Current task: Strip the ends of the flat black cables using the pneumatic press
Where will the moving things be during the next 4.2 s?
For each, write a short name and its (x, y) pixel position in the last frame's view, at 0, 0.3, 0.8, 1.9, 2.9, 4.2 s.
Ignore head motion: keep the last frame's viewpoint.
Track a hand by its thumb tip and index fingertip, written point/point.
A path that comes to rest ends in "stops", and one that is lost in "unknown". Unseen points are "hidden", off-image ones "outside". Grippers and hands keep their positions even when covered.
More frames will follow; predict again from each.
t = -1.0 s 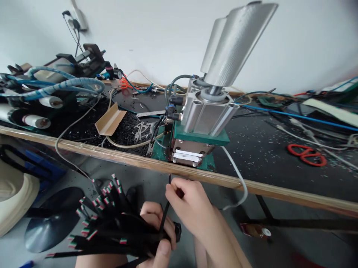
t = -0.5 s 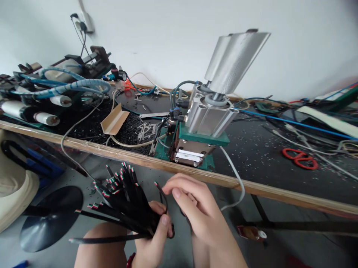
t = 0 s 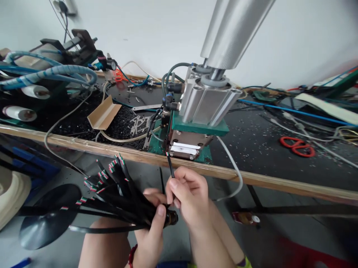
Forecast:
bundle of flat black cables: (124, 201) (130, 195) (129, 187) (122, 185) (123, 181) (122, 204)
left hand: (162, 202)/(165, 208) (165, 195)/(169, 203) (167, 191)/(168, 201) (165, 192)/(165, 201) (163, 188)/(162, 194) (161, 209)/(164, 217)
right hand: (166, 175)/(172, 192) (173, 167)/(172, 191) (175, 163)/(171, 185) (180, 157)/(174, 182) (179, 156)/(173, 176) (161, 168)/(166, 196)

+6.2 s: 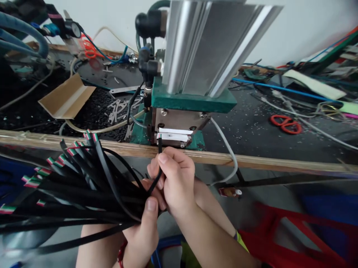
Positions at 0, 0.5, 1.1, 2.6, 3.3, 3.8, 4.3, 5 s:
bundle of flat black cables: (98, 192) (96, 184) (95, 181) (81, 212) (102, 191) (102, 191) (112, 197) (110, 193)
left hand: (151, 192)/(158, 194) (153, 189)/(161, 188) (156, 187)/(163, 186) (132, 197)/(136, 200) (140, 195)/(143, 200) (143, 199)/(149, 196) (155, 191)/(161, 195) (159, 193)/(162, 191)
right hand: (152, 149)/(156, 176) (165, 141)/(167, 170) (173, 145)/(168, 172) (150, 183)/(160, 189) (131, 171)/(129, 180) (133, 171)/(145, 187) (157, 152)/(155, 179) (159, 148)/(156, 171)

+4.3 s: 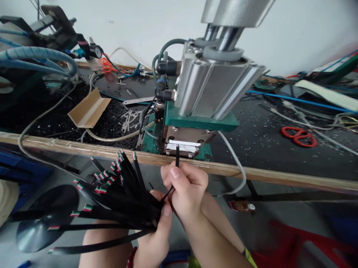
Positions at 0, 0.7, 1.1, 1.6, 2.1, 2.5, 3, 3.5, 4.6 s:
bundle of flat black cables: (126, 201) (124, 198) (125, 198) (126, 195) (126, 195) (130, 206) (115, 217) (95, 230) (115, 203)
left hand: (164, 199)/(169, 203) (168, 201)/(170, 200) (167, 202)/(169, 194) (166, 199)/(169, 193) (167, 199)/(170, 195) (169, 205)/(167, 197) unknown
right hand: (167, 162)/(164, 187) (169, 158)/(166, 180) (169, 159)/(170, 185) (169, 159)/(169, 184) (169, 158)/(169, 183) (165, 167)/(169, 195) (157, 183)/(177, 209) (154, 190)/(165, 197) (144, 194)/(149, 216)

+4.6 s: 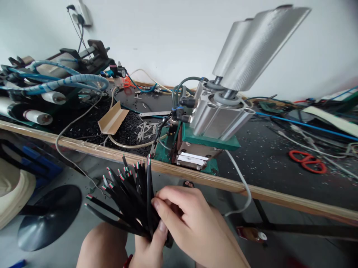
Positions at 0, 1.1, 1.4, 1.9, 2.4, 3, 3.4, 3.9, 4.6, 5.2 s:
bundle of flat black cables: (133, 201) (137, 205) (138, 203) (137, 203) (139, 201) (144, 204) (133, 215) (119, 226) (137, 196) (144, 195)
right hand: (158, 197)/(161, 217) (179, 170)/(174, 198) (182, 165)/(178, 194) (182, 163)/(177, 190) (183, 162)/(180, 189) (181, 164)/(180, 190) (180, 173)/(178, 202) (157, 199)/(166, 207) (168, 178)/(166, 193) (180, 166)/(177, 188)

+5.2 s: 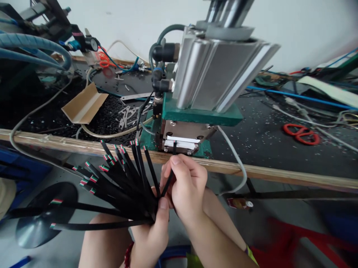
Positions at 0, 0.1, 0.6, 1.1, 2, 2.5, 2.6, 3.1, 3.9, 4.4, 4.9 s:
bundle of flat black cables: (128, 190) (127, 189) (126, 188) (127, 190) (95, 230) (115, 197) (118, 194) (122, 195) (127, 184) (130, 182) (118, 215)
left hand: (162, 194)/(159, 190) (162, 193)/(157, 189) (167, 192)/(170, 199) (167, 194)/(163, 188) (147, 215)/(148, 219) (151, 201)/(160, 215) (151, 198)/(155, 201) (160, 196)/(164, 198) (166, 188)/(172, 190) (166, 188)/(171, 189) (161, 211)/(159, 213)
right hand: (166, 152)/(165, 178) (167, 152)/(166, 178) (170, 149)/(171, 176) (170, 149)/(171, 175) (143, 186)/(156, 193) (159, 180)/(160, 196) (149, 180)/(149, 198) (160, 161)/(160, 183) (168, 149)/(169, 174) (168, 150)/(167, 173) (160, 177)/(159, 196)

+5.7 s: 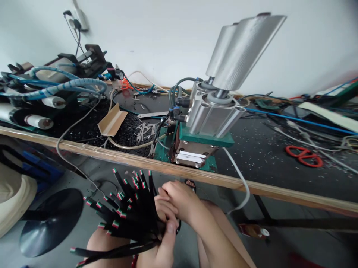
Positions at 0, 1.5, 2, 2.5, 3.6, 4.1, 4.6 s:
bundle of flat black cables: (134, 220) (143, 193) (152, 200) (147, 201) (146, 196) (150, 201) (133, 227)
left hand: (169, 218)/(172, 227) (176, 209)/(175, 223) unknown
right hand: (163, 195)/(173, 203) (166, 177)/(168, 200) (178, 171)/(172, 191) (180, 171)/(179, 192) (182, 165)/(182, 188) (177, 170)/(179, 194) (162, 198)/(177, 206)

